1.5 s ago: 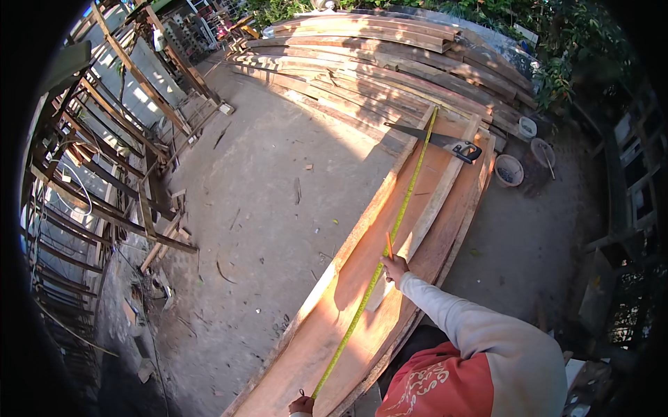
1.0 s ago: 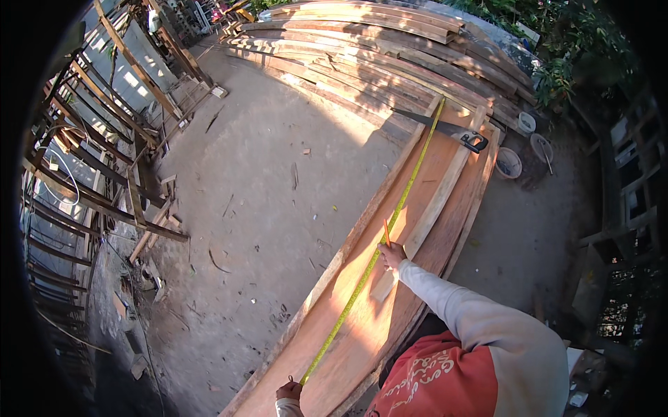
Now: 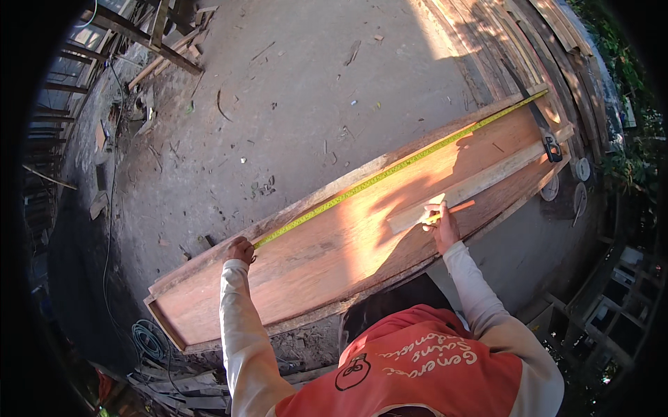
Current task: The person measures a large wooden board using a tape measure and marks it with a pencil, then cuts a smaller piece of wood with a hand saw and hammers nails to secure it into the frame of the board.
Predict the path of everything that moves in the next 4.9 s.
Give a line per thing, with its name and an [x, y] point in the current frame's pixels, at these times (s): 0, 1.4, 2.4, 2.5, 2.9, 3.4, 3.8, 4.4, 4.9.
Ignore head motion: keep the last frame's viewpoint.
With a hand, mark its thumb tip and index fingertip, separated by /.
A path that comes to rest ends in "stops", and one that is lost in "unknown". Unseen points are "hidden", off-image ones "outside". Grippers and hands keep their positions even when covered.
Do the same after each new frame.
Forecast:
yellow tape measure: [376, 178] [299, 230] [295, 236] [295, 235] [295, 234] [301, 226] [364, 187] [416, 152] [435, 142]
orange carpenter pencil: [455, 210] [320, 204] [321, 212] [324, 210] [320, 210] [323, 206] [381, 200] [502, 112] [500, 103]
left hand: [252, 246]/[251, 246] [260, 248]/[260, 247] [259, 249]/[260, 246] [259, 250]/[261, 246] [258, 250]/[259, 248] [258, 245]/[259, 244] [264, 240]/[263, 240] [273, 230]/[272, 231] [280, 221]/[276, 219]
right hand: [442, 201]/[427, 207] [308, 219]/[312, 216] [308, 224]/[312, 220] [310, 221]/[314, 217] [306, 220]/[310, 217] [308, 217]/[311, 214] [360, 208]/[360, 206] [487, 111]/[486, 111] [487, 109]/[486, 109]

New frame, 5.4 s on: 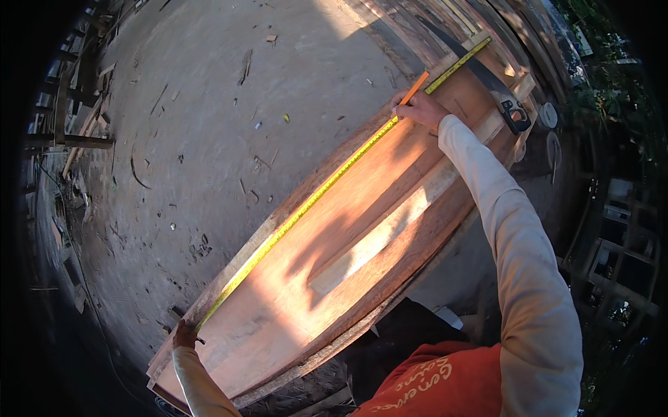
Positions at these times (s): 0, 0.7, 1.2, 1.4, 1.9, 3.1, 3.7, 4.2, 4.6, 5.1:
yellow tape measure: [324, 188] [331, 173] [345, 162] [341, 163] [345, 163] [339, 187] [298, 371] outside outside outside
orange carpenter pencil: [413, 89] [412, 85] [420, 83] [418, 85] [421, 88] [471, 119] [291, 350] outside outside outside
left hand: [195, 330]/[190, 321] [188, 328]/[187, 319] [192, 328]/[190, 319] [189, 329]/[186, 319] [191, 328]/[188, 319] [223, 372]/[220, 369] [300, 416]/[296, 410] outside outside outside
right hand: [395, 109]/[395, 110] [394, 106]/[395, 106] [401, 102]/[400, 102] [399, 102]/[398, 102] [402, 109]/[399, 106] [450, 118]/[440, 127] [281, 362]/[288, 357] outside outside outside

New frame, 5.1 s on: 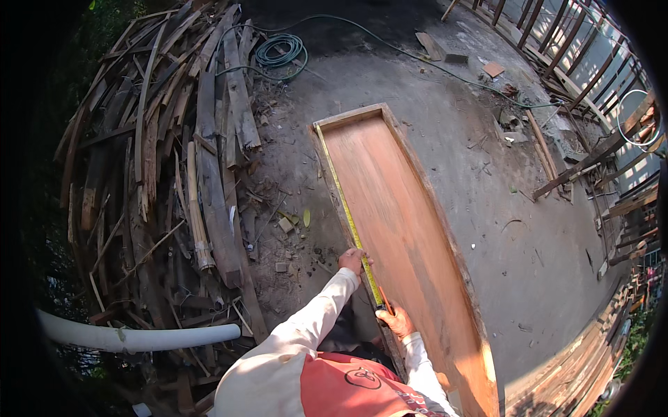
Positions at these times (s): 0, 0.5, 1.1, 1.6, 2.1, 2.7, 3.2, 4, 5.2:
yellow tape measure: [352, 226] [338, 197] [357, 216] [373, 265] [376, 246] [371, 232] [364, 220] stops
orange carpenter pencil: [386, 300] [370, 264] [386, 274] [413, 341] [438, 311] [414, 255] [395, 229] [390, 224] [388, 224]
left hand: [361, 250]/[363, 252] [347, 220]/[350, 220] [372, 253]/[374, 255] [399, 333]/[402, 334] [406, 321]/[412, 324] [405, 311]/[411, 315] [406, 304]/[411, 309] [405, 299]/[409, 305] [403, 297]/[408, 304]
right hand: [378, 312]/[381, 302] [362, 273]/[365, 266] [377, 284]/[383, 276] [405, 347]/[408, 343] [441, 304]/[427, 308] [405, 246]/[404, 247] [387, 221]/[386, 222] [382, 216]/[381, 218] [380, 216]/[380, 218]

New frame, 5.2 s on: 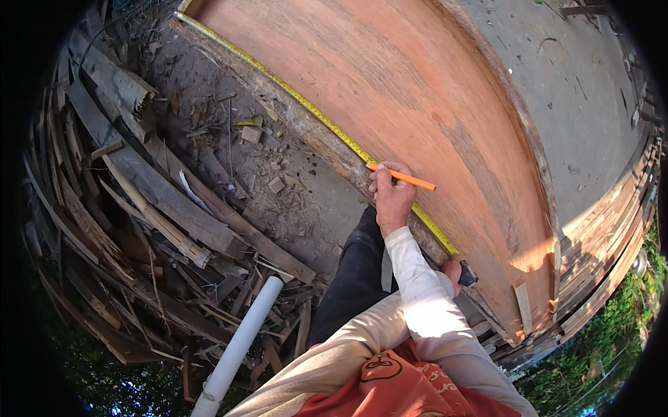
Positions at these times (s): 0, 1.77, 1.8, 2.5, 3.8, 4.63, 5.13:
yellow tape measure: [344, 138] [350, 138] [349, 139] [355, 128] hidden [263, 148] [261, 141]
orange carpenter pencil: [403, 177] [411, 163] [413, 166] [430, 169] [405, 169] [421, 169] [417, 162]
left hand: [456, 251]/[464, 258] [463, 249]/[471, 256] [463, 249]/[471, 256] [405, 281]/[412, 286] unknown
right hand: [380, 167]/[380, 167] [391, 154]/[389, 157] [391, 155]/[389, 158] [408, 159]/[405, 155] [383, 160]/[384, 157] [398, 157]/[396, 157] [394, 153]/[391, 155]

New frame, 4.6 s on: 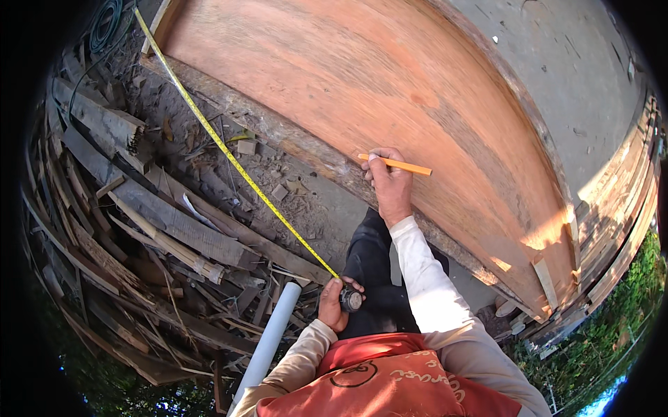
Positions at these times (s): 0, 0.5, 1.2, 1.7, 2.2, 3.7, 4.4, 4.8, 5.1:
yellow tape measure: [242, 171] [238, 165] [237, 164] [238, 163] [234, 168] [500, 45] [487, 16] [521, 31] [515, 27]
orange carpenter pencil: [398, 165] [391, 158] [387, 156] [388, 155] [429, 176] [596, 269] [613, 192] [608, 169] [609, 159]
left hand: [337, 279]/[350, 281] [339, 275]/[351, 278] [340, 275]/[352, 278] [340, 275]/[352, 278] [345, 282]/[356, 283] outside [562, 75]/[554, 70] [592, 129]/[594, 122] [587, 123]/[588, 120]
right hand: [370, 157]/[369, 157] [364, 153]/[363, 156] [363, 153]/[362, 155] [363, 153]/[362, 155] [399, 173]/[394, 174] [589, 287]/[588, 277] [613, 211]/[610, 188] [607, 186]/[608, 168] [606, 172]/[612, 159]

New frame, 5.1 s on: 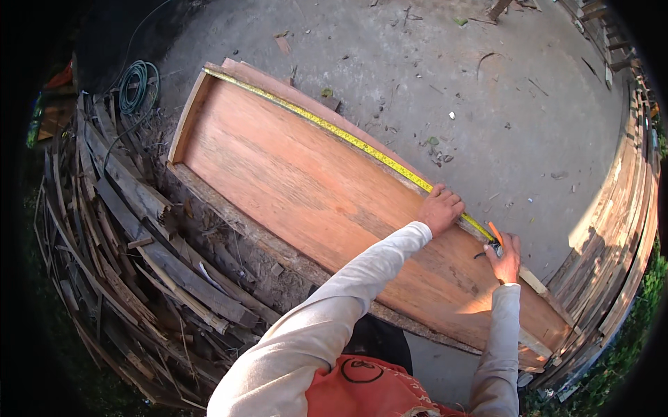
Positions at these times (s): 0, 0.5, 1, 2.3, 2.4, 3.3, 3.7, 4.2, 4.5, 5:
yellow tape measure: [381, 157] [350, 140] [328, 132] [329, 132] [329, 131] [332, 132] [323, 148] [311, 183] [306, 181] [324, 228]
orange carpenter pencil: [496, 234] [404, 172] [362, 159] [366, 161] [366, 160] [363, 160] [373, 149] [361, 153] [364, 158] hidden
left hand: [455, 213]/[455, 210] [445, 210]/[446, 206] [429, 213]/[431, 208] [427, 209]/[429, 203] [427, 209]/[429, 203] [427, 208]/[429, 202] [418, 225]/[421, 217] [391, 249]/[400, 234] [392, 244]/[401, 232] [406, 308]/[418, 298]
right hand: [491, 247]/[501, 232] [389, 157]/[382, 161] [341, 151]/[344, 149] [347, 152]/[349, 152] [347, 152]/[350, 152] [346, 153]/[347, 153] [349, 145]/[351, 145] [343, 148]/[345, 146] [348, 159]/[349, 158] [405, 283]/[417, 271]

